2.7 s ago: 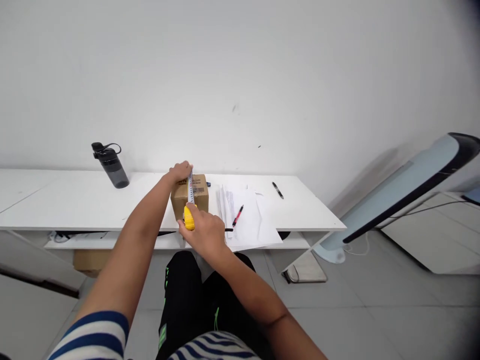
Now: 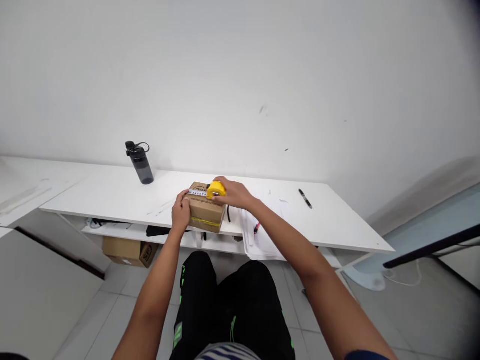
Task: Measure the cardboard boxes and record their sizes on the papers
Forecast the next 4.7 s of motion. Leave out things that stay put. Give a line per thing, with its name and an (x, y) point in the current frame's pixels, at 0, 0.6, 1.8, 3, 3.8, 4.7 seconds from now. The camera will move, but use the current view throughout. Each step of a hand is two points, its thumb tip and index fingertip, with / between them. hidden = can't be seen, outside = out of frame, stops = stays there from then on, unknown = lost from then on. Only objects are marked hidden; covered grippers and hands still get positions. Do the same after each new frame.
small cardboard box with yellow tape: (206, 208) (203, 198) stops
yellow tape measure: (217, 190) (258, 184) (304, 210) stops
red pen: (257, 228) (257, 228) (271, 186) stops
left hand: (186, 199)/(189, 191) (213, 205)/(211, 195) (252, 210)/(252, 210) (251, 212)/(251, 206) stops
right hand: (214, 199)/(214, 184) (251, 187)/(262, 174) (265, 182)/(263, 186) (262, 187)/(263, 194) stops

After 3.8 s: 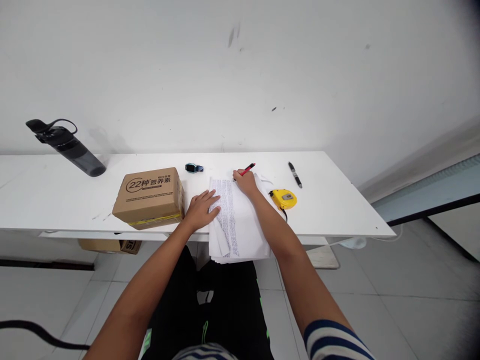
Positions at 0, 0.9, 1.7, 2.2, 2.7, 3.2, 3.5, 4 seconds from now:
small cardboard box with yellow tape: (150, 198) (150, 198) (150, 198) (150, 198) (161, 207) (160, 214) stops
yellow tape measure: (284, 199) (284, 199) (279, 203) (272, 203) (97, 199) (101, 207) (97, 213) (132, 211)
red pen: (246, 170) (246, 170) (216, 187) (216, 187) hidden hidden hidden hidden
left hand: (219, 208)/(220, 197) (219, 208)/(220, 197) (216, 211)/(218, 200) (148, 222)/(141, 207) (127, 206)/(119, 197) (124, 209)/(120, 196) stops
right hand: (235, 172)/(239, 180) (236, 172)/(239, 180) (274, 190)/(290, 182) (267, 192)/(279, 184) (104, 183)/(114, 178) (103, 199)/(115, 191) (96, 202)/(103, 189) (136, 197)/(134, 179)

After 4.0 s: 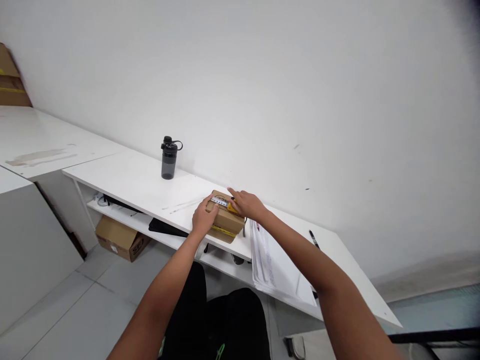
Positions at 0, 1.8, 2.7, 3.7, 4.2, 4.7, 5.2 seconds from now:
small cardboard box with yellow tape: (224, 217) hidden (221, 213) (212, 210) (217, 213) (218, 217) (218, 212)
yellow tape measure: (235, 207) (222, 193) (242, 215) (252, 199) (216, 193) (212, 195) (242, 203)
right hand: (230, 200)/(229, 189) (220, 181)/(224, 173) (242, 205)/(245, 197) (256, 186)/(260, 180) (211, 185)/(211, 175) (204, 191)/(205, 186) (237, 198)/(237, 195)

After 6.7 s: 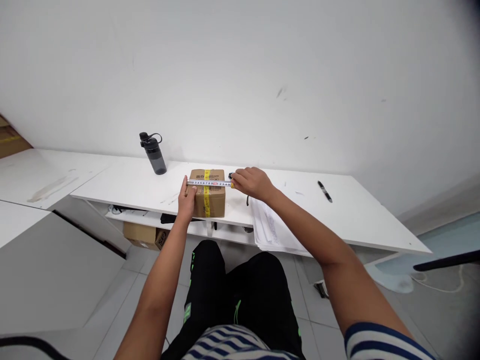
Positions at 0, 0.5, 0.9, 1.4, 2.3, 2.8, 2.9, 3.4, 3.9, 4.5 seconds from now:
yellow tape measure: (235, 181) (248, 192) (268, 207) (258, 205) stops
red pen: (256, 186) (256, 186) (256, 186) (256, 188) (286, 183) stops
left hand: (195, 186)/(186, 177) (234, 208)/(222, 192) (274, 207)/(267, 206) (263, 206)/(258, 206) stops
right hand: (232, 179)/(231, 179) (266, 179)/(254, 174) (280, 192)/(273, 187) (264, 186)/(258, 186) (276, 176)/(274, 184) (273, 179)/(275, 187) (273, 179)/(276, 187) (273, 180)/(278, 187) stops

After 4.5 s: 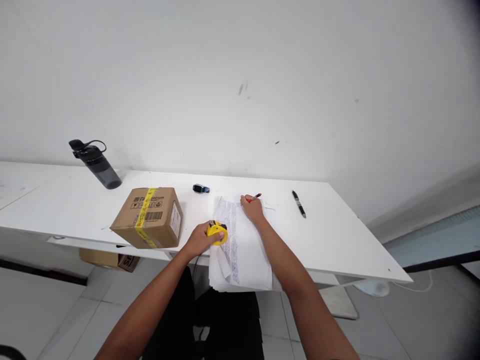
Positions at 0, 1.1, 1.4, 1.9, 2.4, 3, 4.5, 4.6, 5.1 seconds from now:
small cardboard box with yellow tape: (149, 217) (149, 217) (149, 217) (149, 217) (151, 229) (158, 227) (165, 227) (165, 226) (169, 221)
yellow tape measure: (217, 234) (208, 246) (172, 244) (148, 244) (112, 209) (148, 214) (142, 200) (147, 204) (181, 224)
red pen: (253, 199) (218, 222) stops
left hand: (223, 234)/(220, 232) (217, 254)/(209, 236) (180, 246)/(179, 235) (145, 250)/(155, 233) (118, 226)/(111, 215) (123, 231)/(122, 215) (142, 217)/(134, 211) (142, 217)/(134, 211) (145, 216)/(138, 209)
right hand: (243, 198)/(248, 206) (235, 210)/(219, 206) (186, 240)/(173, 216) (156, 237)/(159, 219) (97, 219)/(120, 196) (142, 224)/(147, 203) (134, 204)/(142, 190) (139, 208)/(148, 194) (173, 230)/(180, 212)

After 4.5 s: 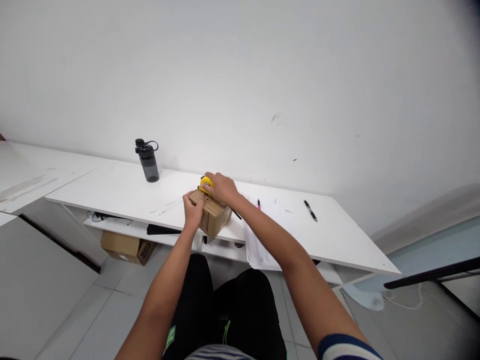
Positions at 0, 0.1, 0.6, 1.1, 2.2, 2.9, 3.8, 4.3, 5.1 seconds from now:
small cardboard box with yellow tape: (210, 211) (210, 211) (213, 207) (213, 206) (211, 216) (214, 212) (215, 211) (215, 211) (222, 206)
yellow tape measure: (207, 184) (211, 187) (240, 203) (240, 198) (192, 202) (239, 196) (242, 197) (244, 198) (258, 215)
left hand: (202, 198)/(194, 193) (203, 197)/(194, 193) (204, 197)/(197, 192) (201, 198)/(194, 193) (199, 209)/(189, 199) (197, 208)/(195, 198) (196, 207)/(195, 196) (195, 206)/(196, 196) (242, 238)/(230, 212)
right hand: (203, 186)/(206, 177) (208, 188)/(210, 181) (235, 205)/(236, 195) (236, 201)/(237, 190) (195, 203)/(188, 192) (240, 199)/(234, 188) (243, 200)/(236, 189) (247, 202)/(241, 191) (267, 218)/(260, 202)

